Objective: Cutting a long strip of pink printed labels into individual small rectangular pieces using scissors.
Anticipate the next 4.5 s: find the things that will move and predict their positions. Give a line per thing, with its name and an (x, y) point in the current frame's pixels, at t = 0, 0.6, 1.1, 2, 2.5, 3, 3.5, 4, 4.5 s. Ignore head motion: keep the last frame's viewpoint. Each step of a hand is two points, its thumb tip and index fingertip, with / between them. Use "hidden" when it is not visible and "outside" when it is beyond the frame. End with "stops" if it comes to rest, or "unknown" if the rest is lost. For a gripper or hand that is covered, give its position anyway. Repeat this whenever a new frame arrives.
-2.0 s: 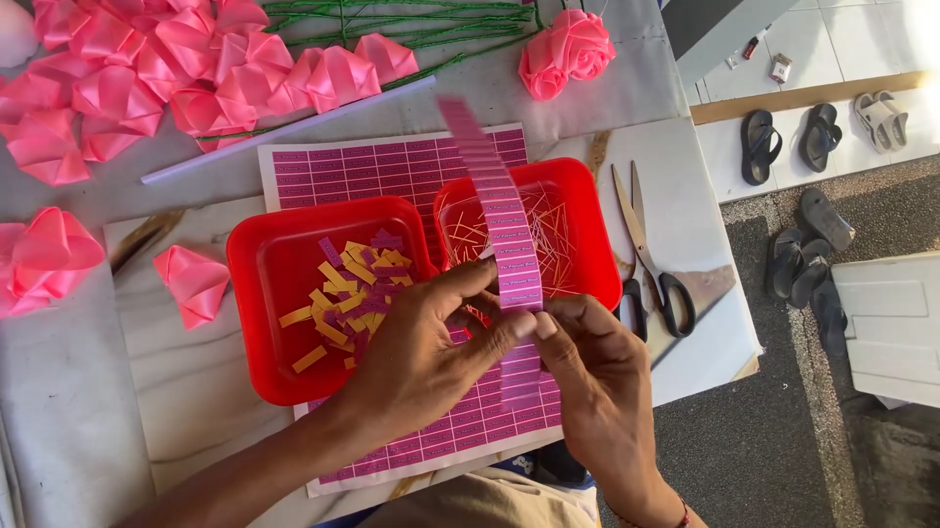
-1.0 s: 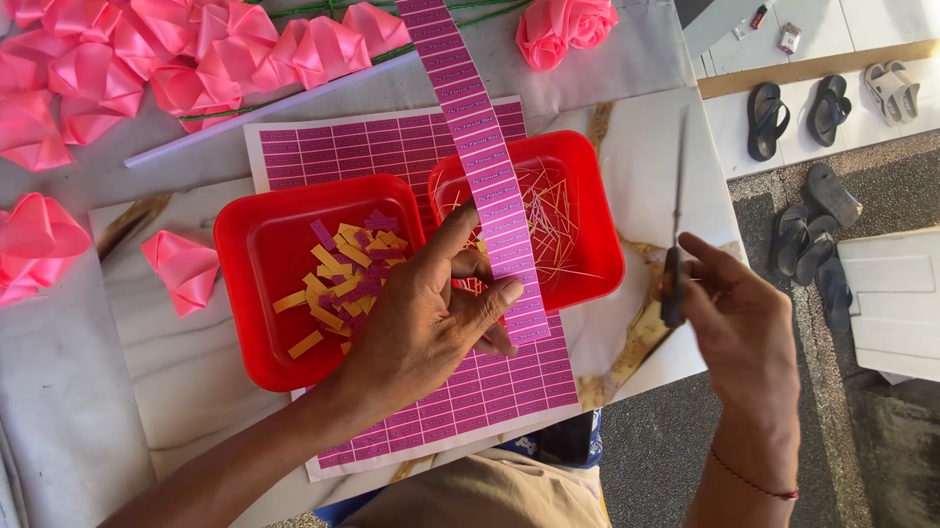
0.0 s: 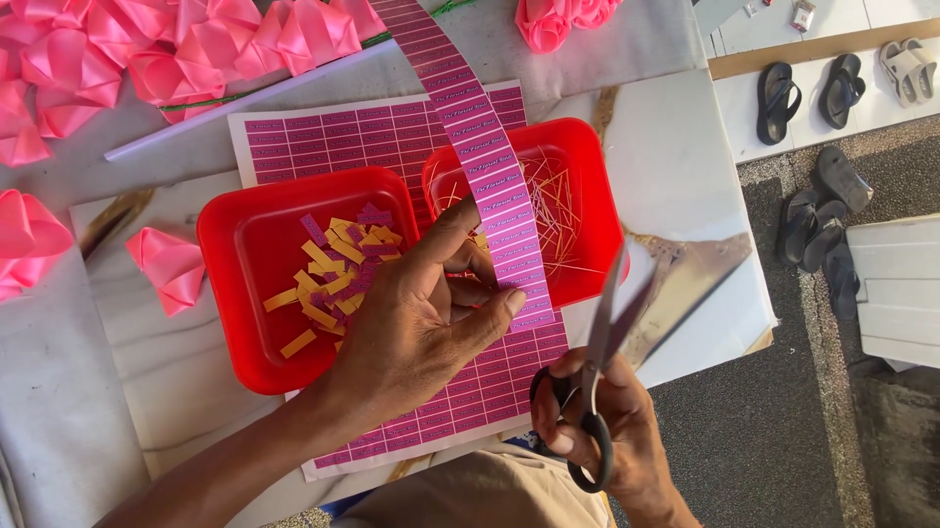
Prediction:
long pink label strip: (485, 147) (498, 162) (504, 164) (503, 163) (503, 164) (502, 165) (504, 167) stops
black-handled scissors: (592, 370) (572, 385) stops
left hand: (518, 304)/(503, 208) (529, 315)/(529, 238) (531, 319)/(528, 238) (532, 315)/(530, 229) (531, 312)/(530, 234) (529, 313)/(526, 239) (534, 315)/(535, 233) (533, 317)/(509, 210) (531, 319)/(501, 206)
right hand: (548, 436)/(555, 377) (547, 433)/(538, 403) (545, 431)/(540, 404) (546, 432)/(536, 401) (546, 430)/(534, 398) (547, 430)/(534, 395) (543, 427)/(536, 403) (540, 421)/(541, 404) (541, 423)/(542, 413)

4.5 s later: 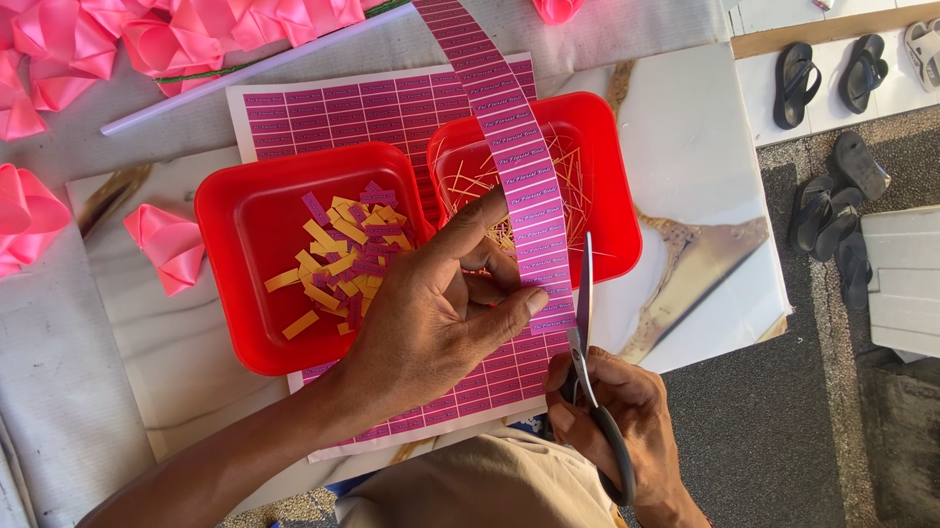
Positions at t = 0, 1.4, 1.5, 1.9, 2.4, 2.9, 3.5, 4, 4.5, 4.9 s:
long pink label strip: (517, 147) (520, 152) (521, 151) (520, 151) (521, 154) (523, 155) (524, 156) (527, 167) (522, 162) (528, 179)
left hand: (540, 303)/(511, 183) (543, 304)/(517, 188) (544, 306)/(519, 187) (543, 306)/(521, 189) (545, 307)/(523, 195) (545, 307)/(527, 188) (546, 309)/(530, 198) (543, 311)/(523, 196) (541, 312)/(515, 191) (545, 297)/(547, 205)

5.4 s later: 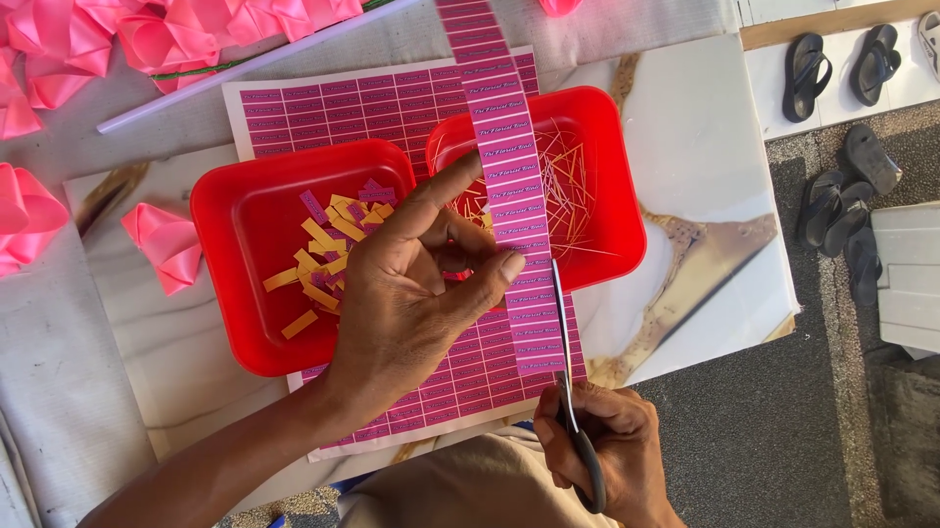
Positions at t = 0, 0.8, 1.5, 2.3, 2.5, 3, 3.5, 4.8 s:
long pink label strip: (511, 176) (547, 196) (548, 200) (549, 201) (549, 201) (550, 201) (550, 202) (523, 213)
black-handled scissors: (567, 390) (587, 372) (588, 371) (586, 371) (586, 370) (585, 369) (585, 368) (570, 380)
left hand: (513, 264)/(482, 160) (541, 308)/(523, 208) (540, 307)/(520, 206) (545, 310)/(526, 205) (542, 310)/(525, 208) (543, 311)/(527, 208) (544, 311)/(528, 206) (510, 271)/(498, 189)
right hand: (536, 419)/(538, 421) (543, 418)/(536, 395) (539, 408)/(527, 372) (541, 404)/(530, 403) (544, 407)/(537, 413) (545, 405)/(526, 392) (548, 410)/(529, 408) (534, 408)/(527, 406)

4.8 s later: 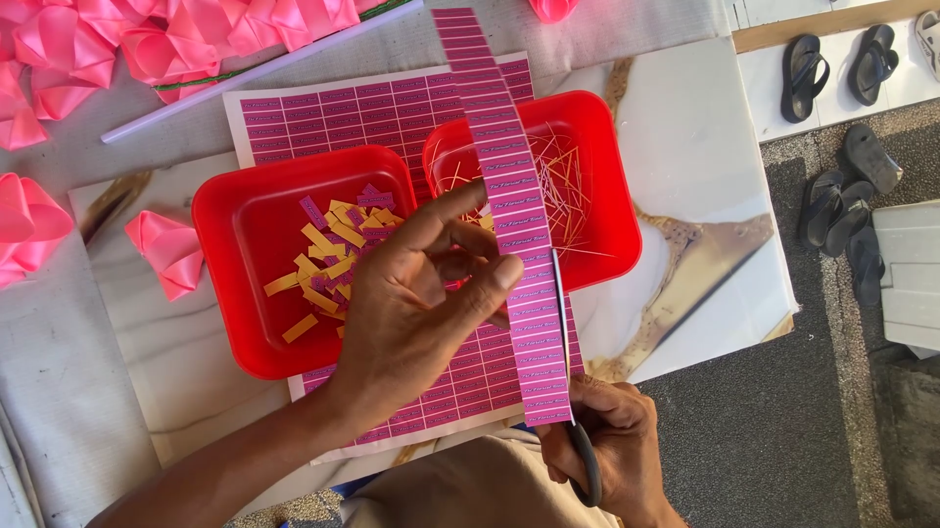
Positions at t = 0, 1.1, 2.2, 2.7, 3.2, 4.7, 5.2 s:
long pink label strip: (519, 217) (550, 242) (555, 244) (555, 244) (556, 241) (553, 237) (514, 253)
left hand: (506, 274)/(494, 193) (544, 314)/(528, 219) (548, 318)/(529, 222) (547, 316)/(531, 217) (549, 318)/(530, 220) (549, 317)/(530, 215) (509, 271)/(489, 189)
right hand: (533, 410)/(526, 408) (544, 436)/(538, 385) (548, 426)/(551, 371) (543, 420)/(537, 378) (537, 415)/(545, 381) (533, 412)/(548, 378) (521, 433)/(519, 397)

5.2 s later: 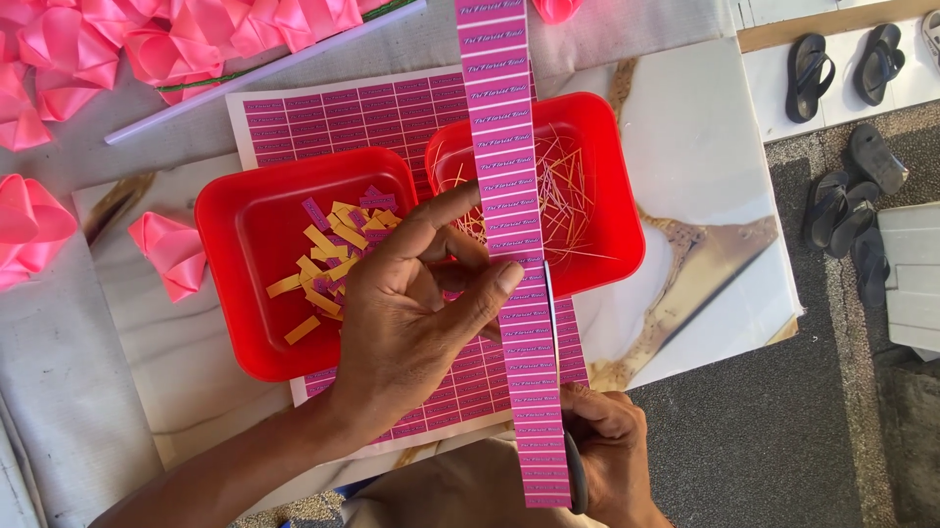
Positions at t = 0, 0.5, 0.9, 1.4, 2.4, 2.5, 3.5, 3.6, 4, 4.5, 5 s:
long pink label strip: (517, 257) (552, 296) (560, 305) (561, 306) (561, 302) (561, 301) (560, 303) (561, 304) (560, 303) (539, 328) (551, 354)
black-handled scissors: (560, 389) (579, 378) (585, 378) (585, 378) (585, 374) (585, 374) (584, 371) (584, 370) (584, 371) (567, 384) (576, 372)
left hand: (511, 275)/(492, 192) (547, 322)/(530, 230) (556, 334)/(541, 242) (555, 333)/(541, 247) (556, 331)/(543, 243) (556, 332)/(543, 238) (556, 332)/(540, 239) (555, 333)/(541, 237) (557, 332)/(541, 240) (524, 297)/(502, 211) (545, 320)/(525, 231)
right hand: (523, 437)/(521, 401) (547, 450)/(542, 393) (546, 437)/(552, 370) (552, 438)/(549, 382) (547, 429)/(552, 383) (547, 429)/(553, 383) (541, 419)/(549, 383) (540, 419)/(549, 384) (540, 416)/(547, 380) (529, 428)/(535, 392) (537, 425)/(542, 375)

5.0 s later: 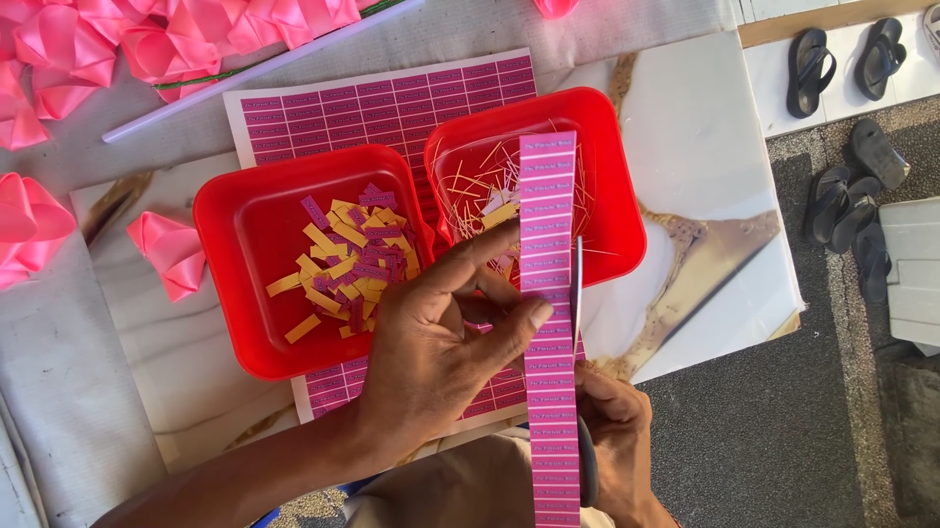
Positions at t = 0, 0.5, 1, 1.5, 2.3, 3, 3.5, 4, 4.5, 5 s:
long pink label strip: (549, 352) (559, 367) (559, 366) (558, 366) (557, 366) (558, 365) (559, 364) (573, 385) stops
black-handled scissors: (576, 370) (585, 367) (585, 367) (584, 365) (582, 363) (582, 361) (583, 360) (598, 335) stops
left hand: (544, 317)/(523, 228) (551, 331)/(535, 245) (551, 332)/(536, 245) (550, 334)/(535, 247) (552, 333)/(536, 246) (554, 334)/(537, 242) (558, 327)/(522, 209) (575, 352)/(545, 233) stops
right hand: (536, 423)/(542, 373) (549, 427)/(559, 367) (548, 425)/(552, 372) (551, 415)/(551, 380) (543, 410)/(546, 380) (539, 406)/(545, 377) (535, 410)/(545, 373) (550, 389)/(550, 364) (554, 391)/(556, 341) (557, 390)/(559, 350)

